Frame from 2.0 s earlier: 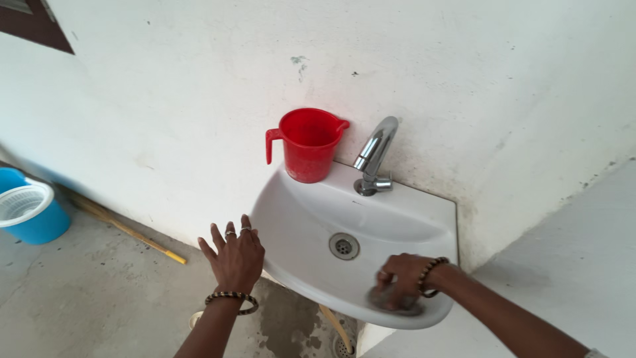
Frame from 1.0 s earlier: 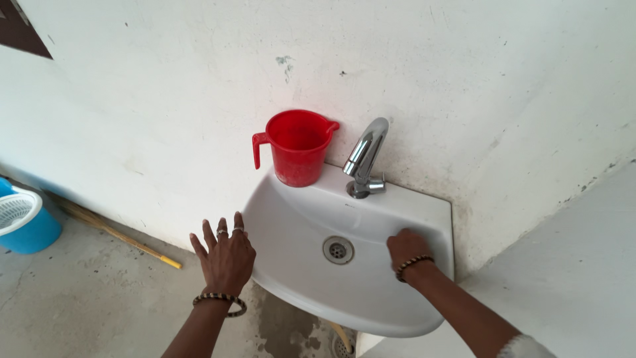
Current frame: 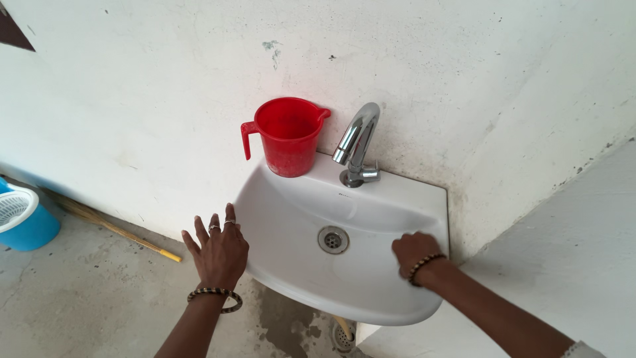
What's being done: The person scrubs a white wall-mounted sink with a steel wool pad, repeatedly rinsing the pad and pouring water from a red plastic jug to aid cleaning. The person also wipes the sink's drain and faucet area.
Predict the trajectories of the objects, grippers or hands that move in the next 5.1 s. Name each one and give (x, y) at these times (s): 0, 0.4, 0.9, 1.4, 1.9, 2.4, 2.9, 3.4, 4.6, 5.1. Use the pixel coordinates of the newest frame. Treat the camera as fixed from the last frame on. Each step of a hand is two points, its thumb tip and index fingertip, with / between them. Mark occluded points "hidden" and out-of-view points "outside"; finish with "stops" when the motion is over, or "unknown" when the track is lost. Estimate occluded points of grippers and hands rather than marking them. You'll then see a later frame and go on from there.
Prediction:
grey scrubbing pad: (370, 296) (378, 298) (348, 288) (317, 277) (316, 280) (315, 282) (406, 262) (328, 282) (357, 272) (295, 244)
left hand: (235, 228)/(229, 207) (237, 233)/(226, 213) (242, 242)/(228, 219) (245, 241)/(228, 219) (237, 238)/(220, 216) (235, 239)/(219, 215) stops
right hand: (407, 266)/(406, 258) (369, 306)/(370, 294) (407, 276)/(409, 267) (312, 284)/(315, 276) (415, 250)/(414, 249) (310, 289)/(313, 275) (419, 257)/(413, 254) (334, 285)/(327, 285) (362, 284)/(349, 277) (303, 259)/(293, 250)

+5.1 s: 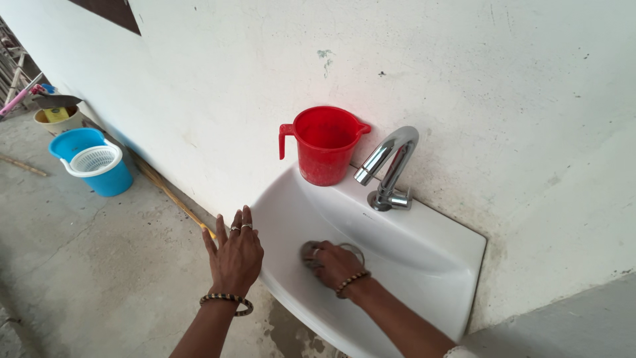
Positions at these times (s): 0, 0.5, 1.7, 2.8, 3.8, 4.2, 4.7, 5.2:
grey scrubbing pad: (312, 255) hidden (308, 222) (318, 124) (305, 126) (353, 175) (353, 183) (315, 174)
red plastic jug: (325, 145) (325, 145) (325, 145) (311, 149) (254, 137) (247, 137) (260, 124) (261, 119)
left hand: (251, 233)/(243, 209) (252, 233)/(244, 211) (249, 222)/(248, 214) (295, 133)/(294, 143) (245, 119)/(240, 120) (233, 116)/(229, 121) (245, 107)/(241, 115) (246, 104)/(243, 112)
right hand: (317, 272)/(309, 260) (386, 278)/(381, 271) (305, 230)/(309, 206) (322, 133)/(313, 121) (305, 149)/(300, 126) (352, 189)/(352, 174) (354, 196)/(354, 183) (326, 194)/(320, 183)

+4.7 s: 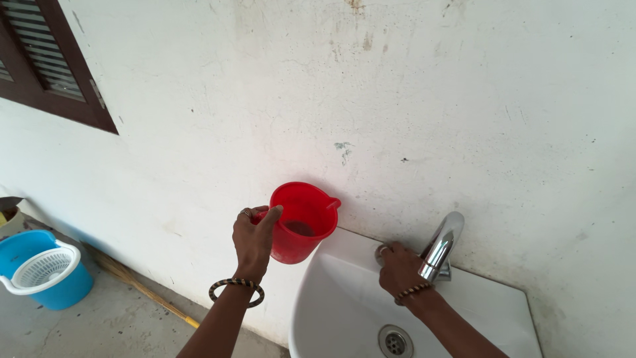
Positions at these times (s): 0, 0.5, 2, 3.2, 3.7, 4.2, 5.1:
grey scrubbing pad: (383, 255) (343, 252) (467, 293) (485, 279) (477, 277) (468, 283) outside
red plastic jug: (300, 222) (300, 217) (362, 231) (368, 232) stops
left hand: (279, 206)/(269, 211) (278, 202)/(270, 207) (334, 216)/(327, 225) (355, 240)/(306, 224) (355, 253)/(300, 240) (346, 289)/(293, 275) outside/(297, 318)
right hand: (388, 268)/(383, 253) (361, 272)/(350, 260) (481, 313)/(473, 302) (487, 299)/(482, 277) (488, 303)/(473, 277) (479, 313)/(471, 286) outside

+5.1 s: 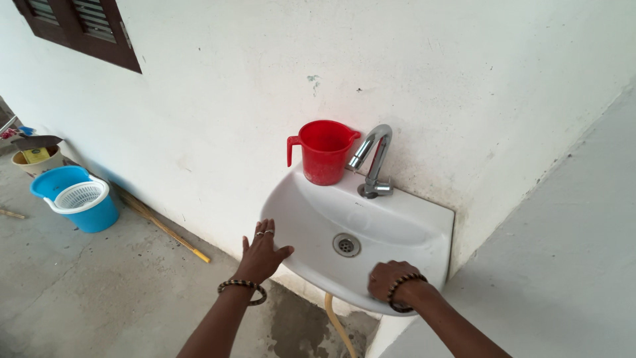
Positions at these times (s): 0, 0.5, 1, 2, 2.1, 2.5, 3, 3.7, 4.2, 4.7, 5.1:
grey scrubbing pad: (400, 258) (397, 297) (332, 275) (279, 234) (275, 226) (304, 257) (292, 240) (306, 241) (286, 236) (294, 220) (319, 269)
left hand: (291, 248)/(268, 221) (295, 249)/(271, 221) (284, 246)/(271, 224) (265, 235)/(265, 220) (263, 237)/(263, 217) (262, 229)/(267, 224) (263, 232)/(262, 210) stops
right hand: (370, 286)/(379, 292) (399, 317)/(375, 294) (326, 288)/(317, 267) (277, 243)/(270, 220) (275, 234)/(273, 208) (309, 272)/(295, 249) (296, 245)/(287, 235) (317, 248)/(300, 242) (294, 245)/(282, 231) (296, 227)/(290, 211) (317, 274)/(304, 262)

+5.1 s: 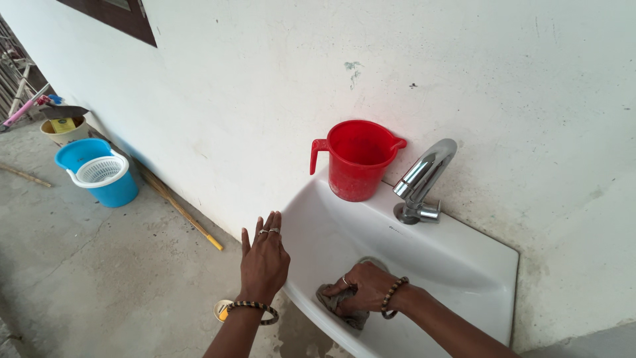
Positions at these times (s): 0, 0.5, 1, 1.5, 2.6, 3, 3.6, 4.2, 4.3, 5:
grey scrubbing pad: (341, 303) (308, 246) (312, 252) (311, 260) (321, 287) (319, 272) (387, 297) (451, 321) (445, 315) (410, 280)
left hand: (274, 242)/(277, 215) (274, 241)/(275, 216) (274, 241)/(275, 215) (274, 242)/(275, 213) (275, 239)/(275, 212) (279, 239)/(276, 214) (287, 243)/(281, 213) (285, 253)/(284, 214) stops
right hand: (338, 311)/(323, 289) (317, 254)/(310, 255) (321, 261)/(312, 261) (322, 272)/(312, 269) (329, 298)/(314, 277) (320, 283)/(315, 265) (388, 301)/(381, 295) (461, 322)/(459, 324) (460, 310)/(459, 304) (425, 295)/(410, 282)

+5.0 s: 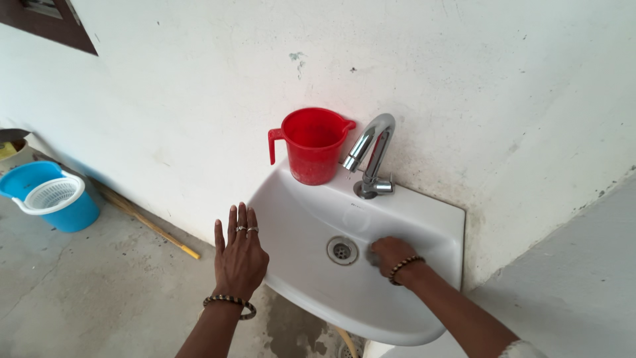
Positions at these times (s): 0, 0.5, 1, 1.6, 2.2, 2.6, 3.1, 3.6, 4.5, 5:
grey scrubbing pad: (374, 256) (351, 265) (320, 278) (352, 312) (327, 307) (283, 278) (334, 308) (265, 252) (258, 254) (288, 287)
left hand: (249, 246)/(248, 208) (251, 245)/(248, 213) (269, 250)/(258, 228) (271, 252)/(259, 230) (261, 252)/(258, 236) (258, 248)/(258, 238) (253, 249)/(258, 234) (237, 233)/(252, 230) (225, 230)/(251, 230) (265, 255)/(258, 235)
right hand: (388, 266)/(374, 257) (432, 276)/(428, 274) (307, 280)/(318, 269) (335, 330)/(349, 308) (329, 333)/(327, 290) (280, 304)/(285, 271) (329, 327)/(331, 290) (259, 271)/(271, 247) (253, 271)/(267, 252) (288, 304)/(289, 274)

